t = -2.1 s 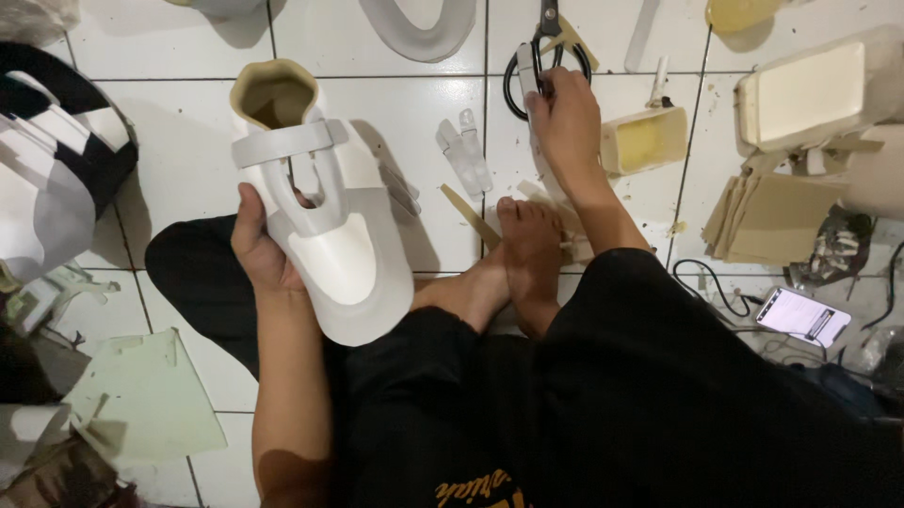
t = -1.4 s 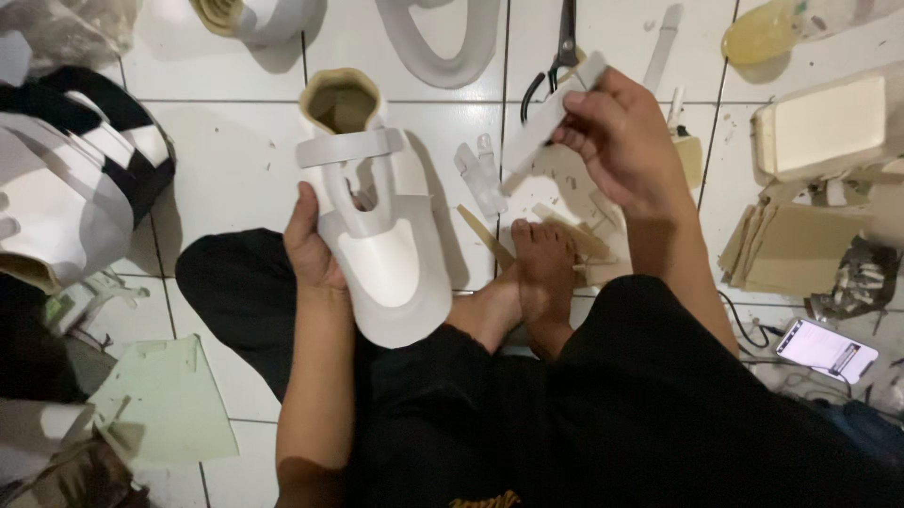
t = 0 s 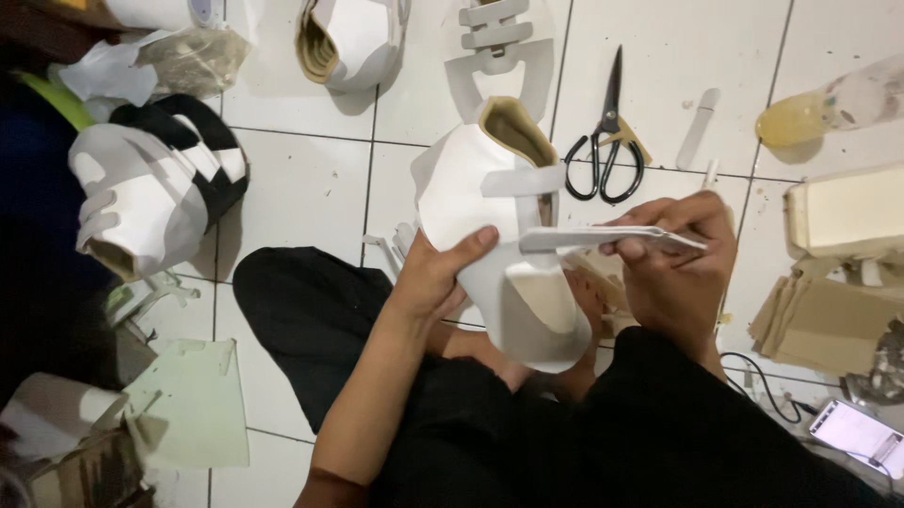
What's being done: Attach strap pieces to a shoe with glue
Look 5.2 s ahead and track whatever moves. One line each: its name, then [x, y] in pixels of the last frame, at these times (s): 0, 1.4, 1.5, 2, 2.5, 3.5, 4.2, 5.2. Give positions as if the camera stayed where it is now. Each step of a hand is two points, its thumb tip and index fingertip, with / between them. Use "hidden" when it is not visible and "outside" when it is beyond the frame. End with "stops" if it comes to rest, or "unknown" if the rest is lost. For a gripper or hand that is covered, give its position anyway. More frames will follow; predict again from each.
white and grey shoe upper: [501, 233] [606, 128] stops
grey strap piece: [612, 238] [602, 276] [588, 262] [571, 247] [626, 237] [622, 253] [596, 258] [598, 238]
white glue applicator stick: [710, 174] [710, 174] [710, 174] [716, 190] [746, 228] [735, 244] [692, 227] [758, 262]
left hand: [498, 237]/[493, 187] [589, 296]/[612, 295] [559, 275]/[565, 294] [571, 229]/[598, 247] [629, 246]/[638, 238] [632, 261]/[635, 249] [623, 254]/[622, 247] [617, 212]/[608, 208]
right hand: [627, 254]/[669, 241] [591, 289]/[598, 279] [652, 278]/[646, 258] [689, 189]/[722, 195] [716, 234]/[734, 221] [710, 230]/[713, 243] [690, 238]/[692, 231] [754, 267]/[762, 260]

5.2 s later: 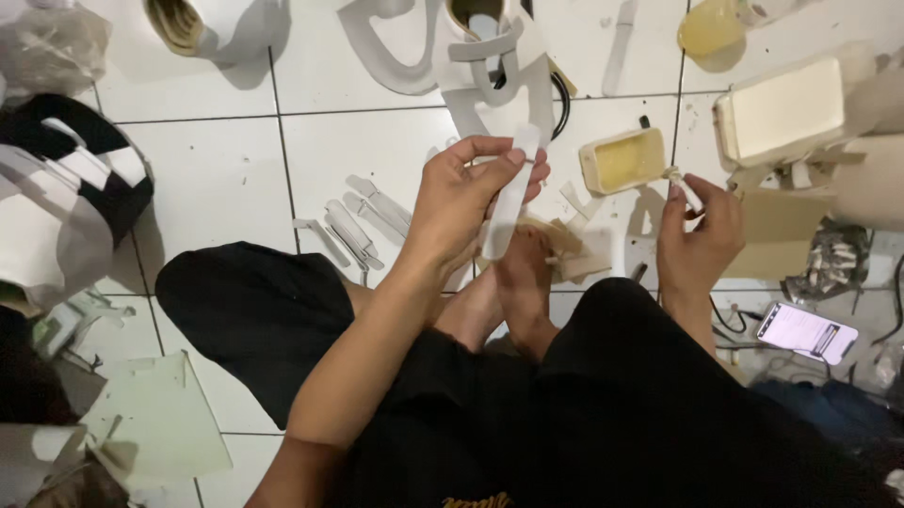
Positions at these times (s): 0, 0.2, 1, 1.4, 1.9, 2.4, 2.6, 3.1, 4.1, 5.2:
grey strap piece: [510, 193] [512, 161] [520, 234] [515, 243] [508, 167] [507, 146] [505, 148] [471, 143] [514, 235] [613, 150]
white glue applicator stick: [685, 190] [676, 197] [598, 190] [600, 195] [670, 202] [557, 217] [554, 214] [567, 220] hidden hidden
left hand: [523, 162]/[517, 159] [521, 131]/[515, 119] [549, 216]/[552, 195] [551, 219]/[558, 199] [523, 171]/[502, 139] [518, 159]/[510, 112] [514, 159]/[503, 113] [478, 147]/[477, 103] [518, 228]/[542, 231] [501, 104]/[443, 106]
right hand: [682, 197]/[689, 188] [675, 203]/[679, 194] [575, 197]/[581, 187] [577, 204]/[582, 194] [650, 216]/[678, 189] [544, 227]/[546, 215] [542, 231]/[540, 211] [570, 225]/[572, 219] [536, 243]/[515, 211] [636, 155]/[627, 155]

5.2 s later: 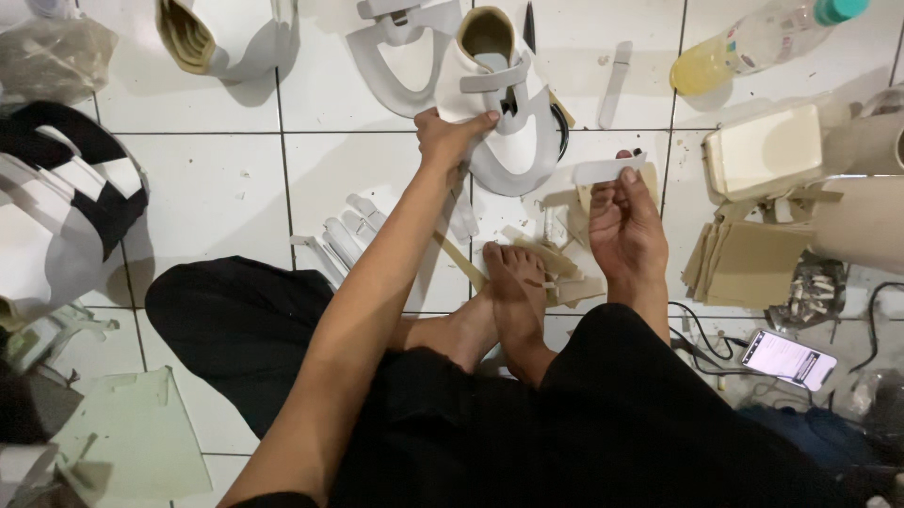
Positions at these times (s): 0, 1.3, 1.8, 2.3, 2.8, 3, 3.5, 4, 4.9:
white and grey shoe upper: [496, 102] [515, 189] [512, 197] [524, 195] [521, 245] [490, 316] [606, 223] [624, 191] [624, 216]
grey strap piece: [610, 171] [635, 234] [633, 241] [632, 235] [621, 281] [584, 357] [566, 295] [585, 279] [598, 245]
left hand: [501, 122]/[442, 121] [560, 283]/[539, 187] [560, 279]/[534, 201] [541, 250]/[515, 159] [423, 261]/[520, 223] [414, 175]/[556, 247] [489, 315]/[496, 288] [518, 308]/[527, 276] [541, 307]/[556, 253]
right hand: [633, 176]/[624, 176] [643, 253]/[680, 238] [638, 258]/[674, 242] [660, 246]/[672, 244] [610, 298]/[611, 282] [590, 347]/[572, 359] [582, 293]/[576, 290] [596, 295]/[604, 268] [613, 260]/[632, 237]

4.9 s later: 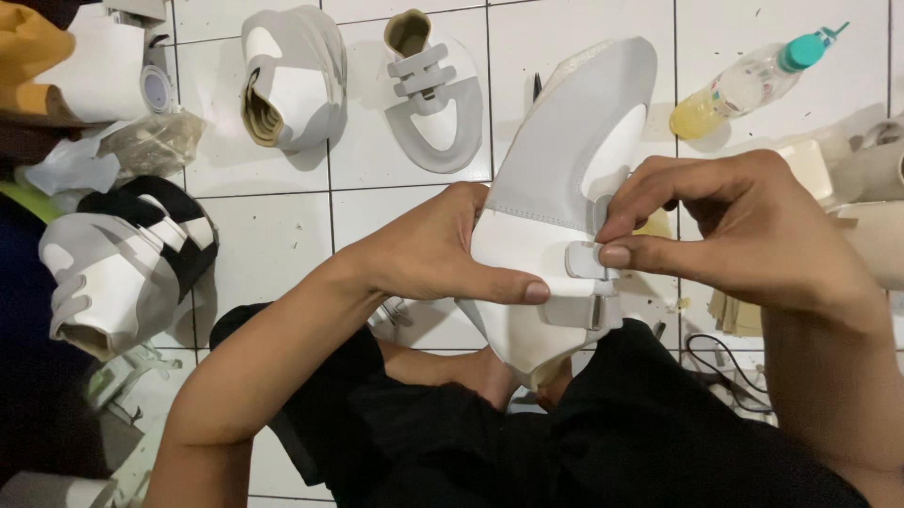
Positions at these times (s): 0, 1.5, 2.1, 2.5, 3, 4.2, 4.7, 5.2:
white and grey shoe upper: [565, 205] [569, 202] [565, 209] [564, 213] [563, 216] [538, 202] [500, 143] [509, 231]
grey strap piece: [593, 260] [618, 281] [588, 284] [587, 286] [586, 289] [580, 265] [568, 172] [513, 285]
left hand: [545, 304]/[558, 266] [545, 256]/[512, 300] [553, 267]/[569, 274] [559, 288]/[563, 280] [563, 295]/[569, 274] [555, 274]/[554, 243] [549, 227]/[515, 173] [487, 299]/[502, 211]
right hand: [607, 271]/[620, 251] [628, 322]/[632, 269] [587, 313]/[601, 269] [595, 310]/[599, 272] [594, 321]/[595, 283] [581, 291]/[588, 253] [568, 234]/[578, 233] [576, 235]/[558, 202]

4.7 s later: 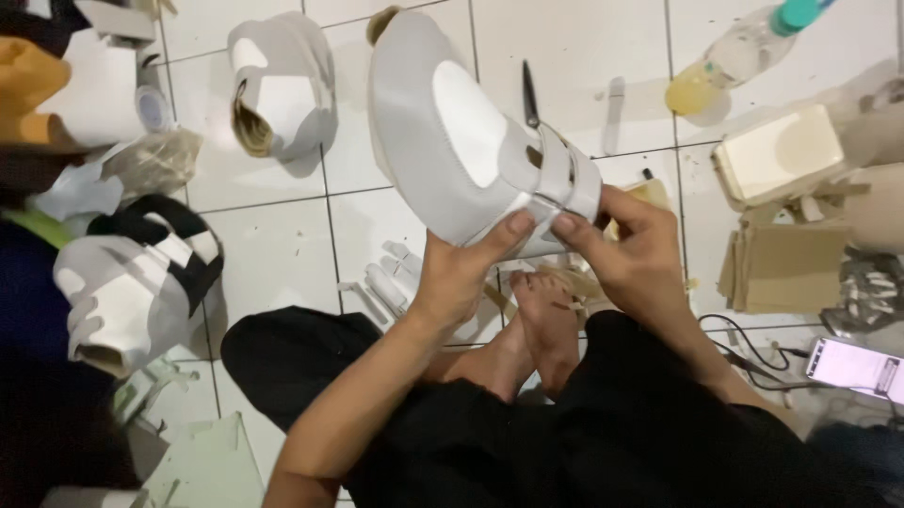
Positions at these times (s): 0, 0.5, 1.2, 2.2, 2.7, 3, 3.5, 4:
white and grey shoe upper: [483, 141] [499, 230] [475, 233] [481, 246] [479, 253] [497, 256] [634, 196] [583, 173]
grey strap piece: [554, 167] [506, 283] [482, 282] [495, 300] [492, 307] [505, 291] [645, 224] [579, 211]
white and grey shoe upper: [384, 28] [384, 28] [384, 28] [384, 28] [384, 28] [384, 28] [384, 28] [401, 80]
left hand: [536, 224]/[502, 171] [480, 299]/[491, 209] [440, 291]/[457, 240] [453, 321]/[460, 245] [453, 326]/[462, 266] [471, 309]/[475, 262] [390, 113]/[393, 102] [396, 57]/[398, 27]
right hand: [558, 230]/[569, 227] [566, 230]/[548, 197] [515, 274]/[497, 254] [548, 310]/[521, 242] [530, 278]/[513, 250] [558, 276]/[542, 250] [585, 265]/[548, 226] [603, 236]/[584, 182]

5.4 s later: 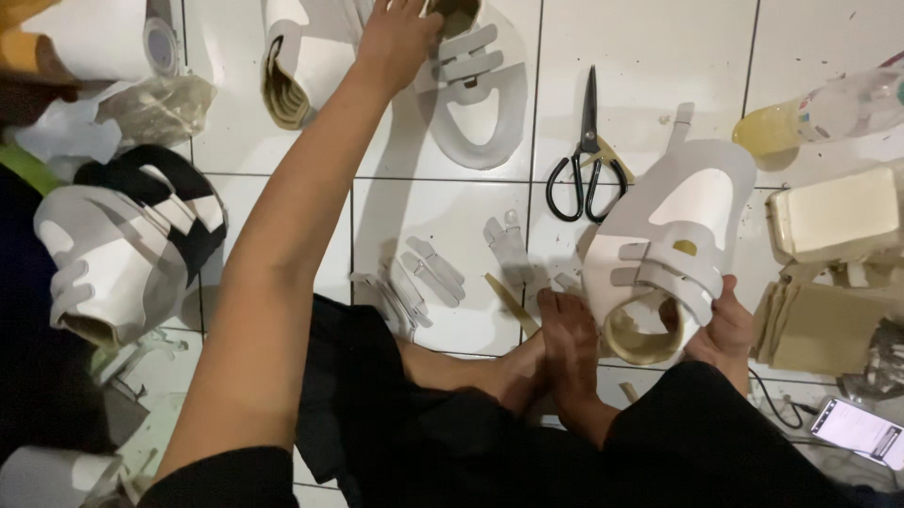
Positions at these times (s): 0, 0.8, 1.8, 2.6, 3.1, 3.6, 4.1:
white and grey shoe upper: [671, 247] [586, 173] [497, 181] [434, 111] [377, 221] [393, 298] [461, 327]
grey strap piece: [678, 262] [588, 187] [525, 194] [443, 102] [393, 222] [450, 282] [482, 312]
white and grey shoe upper: [476, 82] [446, 105] [446, 105] [441, 99] [410, 211] [409, 294] [471, 314]
left hand: [411, 47]/[435, 44] [469, 197]/[511, 213] [469, 233]/[456, 196] [400, 149]/[421, 159] [355, 257]/[383, 238] [331, 281]/[352, 266] [408, 323]/[443, 298]
right hand: [733, 282]/[689, 261] [637, 201]/[628, 187] [563, 151]/[552, 143] [466, 182]/[465, 174] [406, 346]/[428, 319] [480, 276]/[473, 293] [574, 221]/[510, 244]

